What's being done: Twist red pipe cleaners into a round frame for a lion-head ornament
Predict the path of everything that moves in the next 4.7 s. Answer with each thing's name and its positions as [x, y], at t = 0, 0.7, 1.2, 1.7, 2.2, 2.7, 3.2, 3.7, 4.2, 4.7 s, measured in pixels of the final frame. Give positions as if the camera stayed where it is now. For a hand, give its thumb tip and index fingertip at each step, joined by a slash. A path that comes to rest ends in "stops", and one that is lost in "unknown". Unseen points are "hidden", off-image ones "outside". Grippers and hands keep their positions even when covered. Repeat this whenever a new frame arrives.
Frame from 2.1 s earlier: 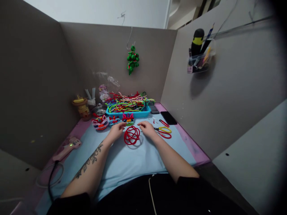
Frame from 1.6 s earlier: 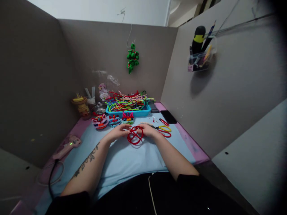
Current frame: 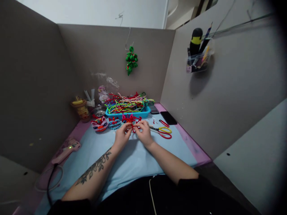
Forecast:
left hand: [132, 129]/[131, 124] [133, 127]/[129, 124] [133, 127]/[128, 122] [132, 126]/[126, 122] [131, 125]/[125, 123] [133, 127]/[127, 122] [134, 129]/[126, 122] [135, 130]/[127, 118] [122, 121]/[120, 118] [130, 127]/[127, 121]
right hand: [135, 127]/[133, 126] [135, 127]/[133, 127] [134, 128]/[133, 129] [134, 128]/[133, 128] [134, 129]/[132, 127] [135, 128]/[133, 127] [135, 128]/[132, 126] [136, 128]/[134, 128] [141, 122]/[142, 122] [139, 125]/[141, 124]

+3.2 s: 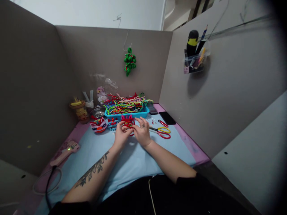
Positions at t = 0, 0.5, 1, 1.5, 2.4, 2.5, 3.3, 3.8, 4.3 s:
red pipe-cleaner frame: [130, 127] [131, 126] [135, 121] [133, 124] [131, 125] [131, 123] [130, 128] [127, 122] [127, 122]
left hand: [133, 129]/[126, 123] [135, 130]/[126, 118] [121, 121]/[119, 118] [129, 128]/[126, 122] [127, 127]/[124, 122] [125, 126]/[121, 121] [127, 126]/[127, 128] [123, 123]/[123, 125] [122, 123]/[122, 124]
right hand: [134, 129]/[132, 127] [135, 128]/[134, 128] [140, 122]/[142, 122] [138, 125]/[140, 125] [136, 128]/[137, 126] [137, 126]/[139, 125] [135, 130]/[132, 128] [163, 133]/[161, 130] [160, 130]/[160, 127]

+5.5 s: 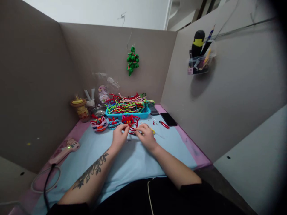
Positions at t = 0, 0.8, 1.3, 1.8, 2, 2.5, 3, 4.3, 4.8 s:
red pipe-cleaner frame: [133, 125] [134, 125] [133, 127] [133, 130] [135, 131] [134, 135] [133, 135] [133, 130] [134, 127]
left hand: [129, 127]/[129, 127] [135, 130]/[135, 130] [135, 130]/[133, 132] [135, 130]/[134, 133] [136, 130]/[134, 133] [135, 131]/[134, 130] [134, 130]/[134, 130] [134, 129]/[132, 130] [134, 130]/[132, 128]
right hand: [137, 130]/[135, 129] [137, 130]/[135, 129] [136, 132]/[134, 131] [136, 130]/[135, 131] [136, 131]/[135, 133] [136, 133]/[133, 130] [134, 134]/[131, 133] [135, 131]/[133, 129] [135, 132]/[134, 133]

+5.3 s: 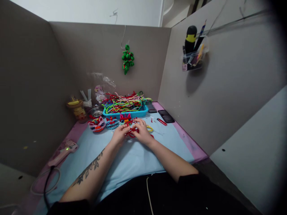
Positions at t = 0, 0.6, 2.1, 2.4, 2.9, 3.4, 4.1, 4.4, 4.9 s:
right hand: [133, 131]/[132, 129] [134, 128]/[134, 131] [134, 128]/[134, 130] [136, 127]/[134, 126] [135, 128]/[133, 127] [135, 127]/[133, 128] [136, 128]/[135, 128] [135, 129]/[133, 127] [139, 124]/[136, 123]

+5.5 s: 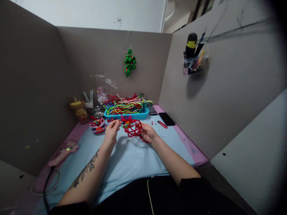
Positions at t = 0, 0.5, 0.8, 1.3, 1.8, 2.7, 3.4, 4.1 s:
red pipe-cleaner frame: [133, 128] [135, 126] [133, 126] [132, 131] [132, 134] [133, 130] stops
left hand: [122, 122]/[122, 121] [129, 127]/[129, 123] [128, 127]/[127, 126] [129, 128]/[128, 129] [130, 128]/[130, 126] [133, 129]/[131, 127] [133, 132]/[134, 128] [134, 131]/[132, 126]
right hand: [140, 125]/[138, 127] [140, 127]/[139, 126] [138, 128]/[137, 127] [137, 128]/[138, 126] [138, 127]/[136, 127] [136, 131]/[134, 128] [136, 129]/[134, 130] [135, 132]/[133, 130]

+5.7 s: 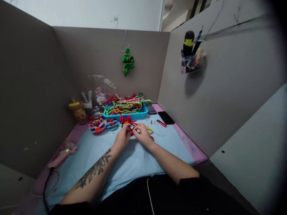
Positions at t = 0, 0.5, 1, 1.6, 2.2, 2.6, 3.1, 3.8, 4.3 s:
left hand: [131, 132]/[131, 125] [130, 132]/[130, 125] [131, 129]/[131, 129] [130, 131]/[130, 131] [129, 132]/[133, 130] [129, 130]/[132, 131] [130, 131]/[132, 131] [130, 131]/[130, 129] [129, 131]/[132, 131]

